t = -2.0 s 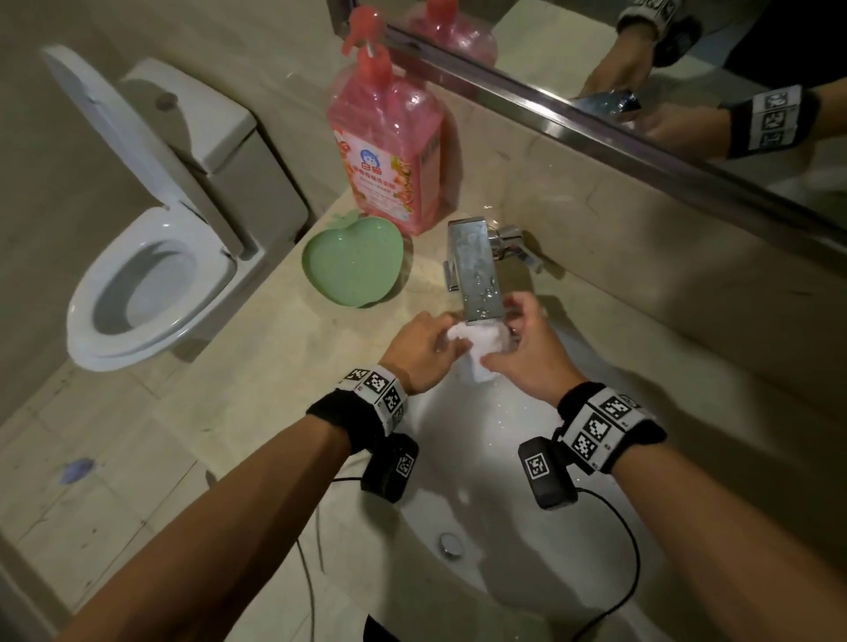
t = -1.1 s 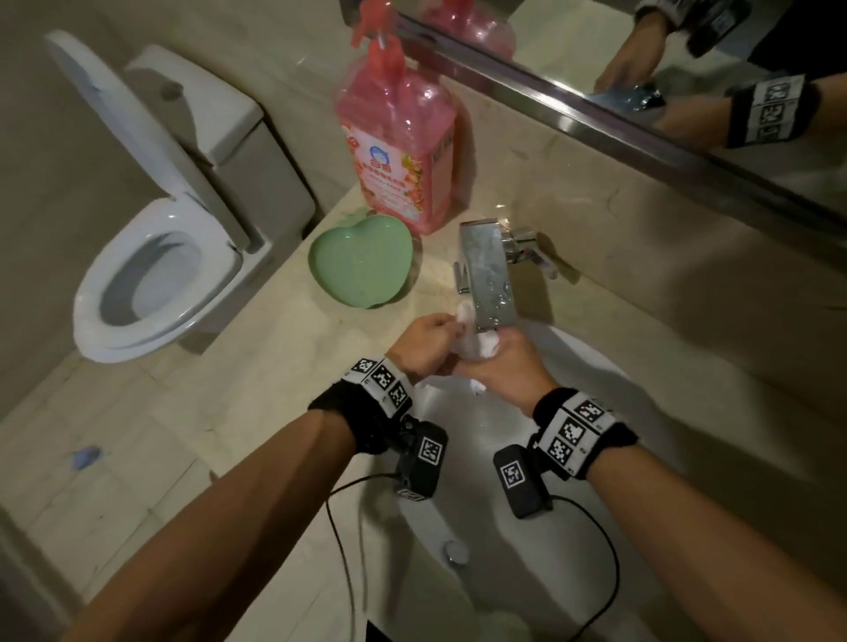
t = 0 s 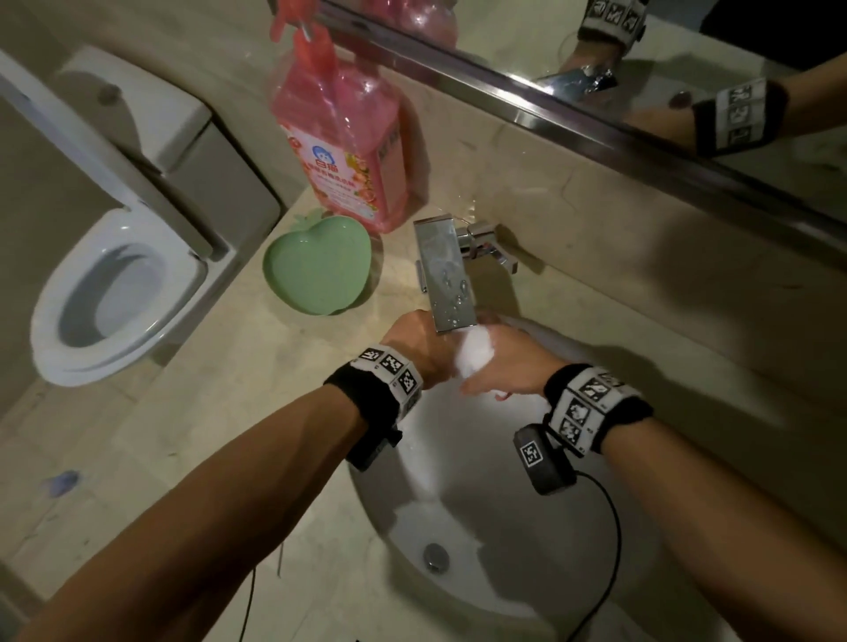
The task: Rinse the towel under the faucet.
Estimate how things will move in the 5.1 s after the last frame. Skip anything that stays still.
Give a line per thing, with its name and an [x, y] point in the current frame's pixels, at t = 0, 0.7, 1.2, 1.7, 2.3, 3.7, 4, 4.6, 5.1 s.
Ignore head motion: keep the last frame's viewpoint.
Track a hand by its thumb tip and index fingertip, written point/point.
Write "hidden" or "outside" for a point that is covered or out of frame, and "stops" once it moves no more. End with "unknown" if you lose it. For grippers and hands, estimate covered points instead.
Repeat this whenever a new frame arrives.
small white towel: [474, 351] [471, 347] [443, 358] [468, 360] [435, 359] [421, 352] [414, 355] [471, 374] [462, 344]
left hand: [456, 349]/[449, 338] [476, 365]/[471, 329] [417, 344]/[427, 332] [431, 312]/[438, 321] [446, 345]/[419, 348] [369, 299]/[373, 317] [344, 307]/[349, 327] [446, 357]/[434, 327] [441, 328]/[436, 325]
right hand: [458, 390]/[459, 354] [455, 371]/[467, 342] [446, 333]/[446, 326] [489, 334]/[491, 322] [426, 369]/[448, 347] [484, 347]/[488, 335] [462, 331]/[481, 343] [478, 354]/[453, 339] [454, 357]/[459, 315]

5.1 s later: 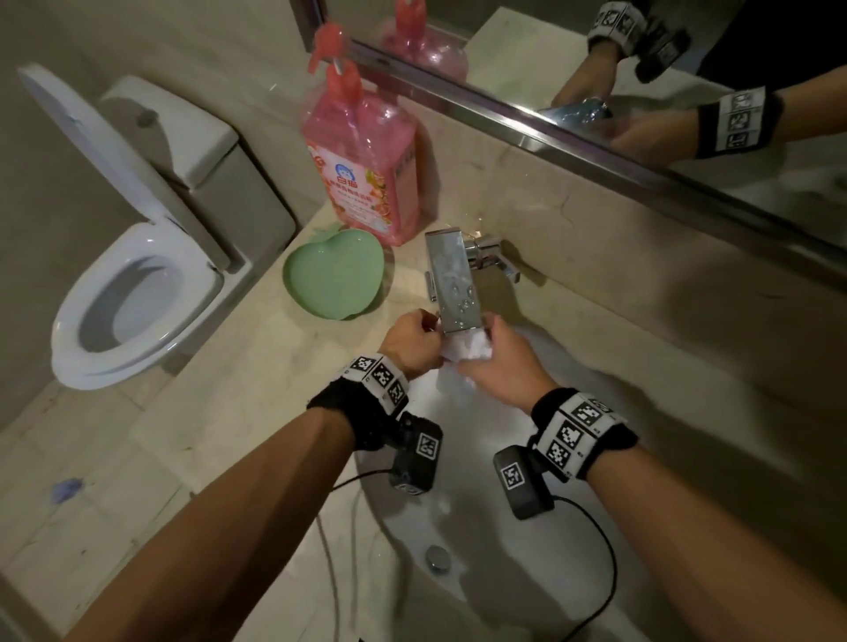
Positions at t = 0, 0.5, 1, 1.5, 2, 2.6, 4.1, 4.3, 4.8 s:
left hand: [448, 333]/[443, 331] [456, 397]/[444, 328] [453, 344]/[454, 330] [471, 363]/[462, 349] [450, 354]/[439, 341] [439, 349]/[438, 335] [468, 355]/[466, 338] [456, 361]/[451, 345] [477, 365]/[484, 345]
right hand: [460, 360]/[465, 321] [473, 355]/[455, 317] [449, 386]/[462, 358] [470, 370]/[469, 351] [463, 335]/[473, 329] [490, 363]/[493, 323] [451, 376]/[458, 331] [447, 378]/[453, 363] [463, 370]/[467, 340]

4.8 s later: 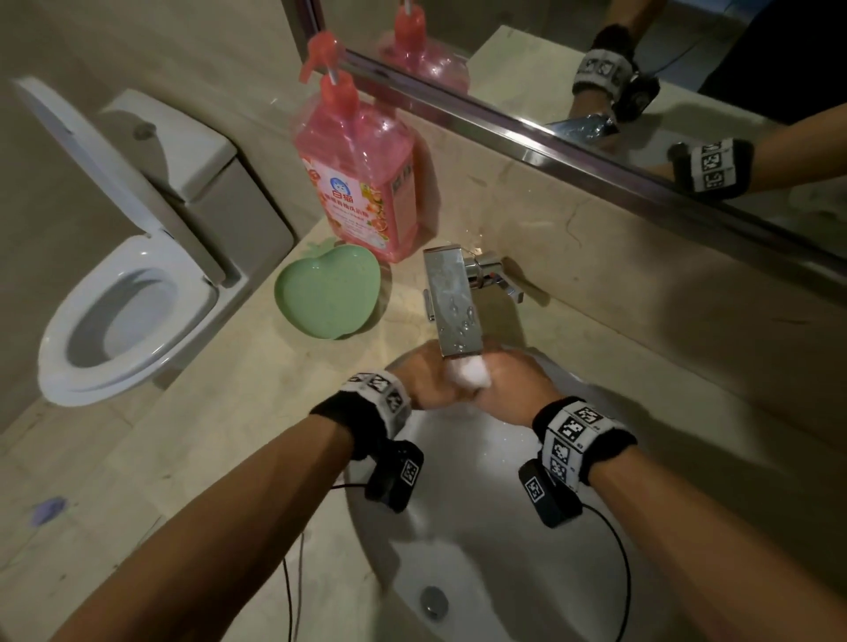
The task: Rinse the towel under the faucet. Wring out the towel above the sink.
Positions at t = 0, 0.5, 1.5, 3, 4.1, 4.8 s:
small white towel: [470, 373] [466, 388] [466, 370] [497, 481] [509, 492] [473, 521]
left hand: [477, 389]/[484, 368] [459, 411]/[451, 377] [467, 402]/[454, 383] [458, 470]/[472, 446] [462, 476]/[476, 428] [442, 546]/[447, 524]
right hand: [462, 393]/[467, 361] [479, 399]/[478, 374] [485, 376]/[483, 346] [471, 531]/[487, 485] [475, 543]/[476, 502] [480, 534]/[495, 519]

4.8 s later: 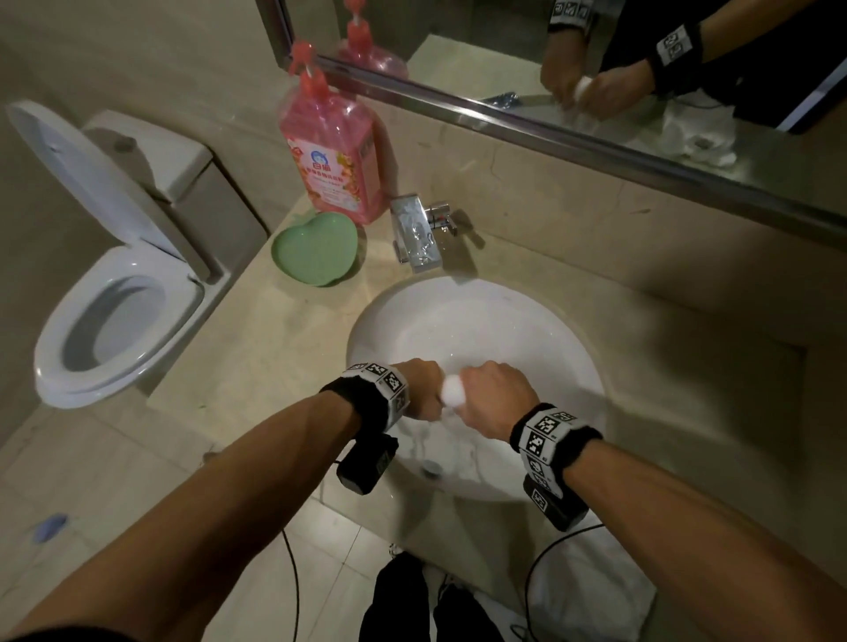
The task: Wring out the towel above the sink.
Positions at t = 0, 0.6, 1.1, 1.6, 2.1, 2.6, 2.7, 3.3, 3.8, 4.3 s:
small white towel: [453, 390] [467, 357] [458, 372] [452, 384] [471, 341] [474, 308] [473, 307] [428, 328] [457, 411] [613, 568]
left hand: [432, 410]/[434, 400] [436, 369]/[454, 329] [431, 374]/[448, 353] [437, 398]/[447, 391] [467, 343]/[467, 321] [445, 292]/[451, 244] [437, 286]/[440, 258] [398, 266]/[393, 278] [407, 357]/[423, 350] [562, 533]/[587, 507]
right hand: [458, 397]/[468, 387] [440, 385]/[443, 374] [445, 402]/[456, 388] [456, 390]/[460, 369] [452, 367]/[480, 339] [488, 300]/[477, 288] [492, 294]/[480, 285] [475, 341]/[455, 303] [506, 441]/[491, 388] [658, 610]/[654, 551]

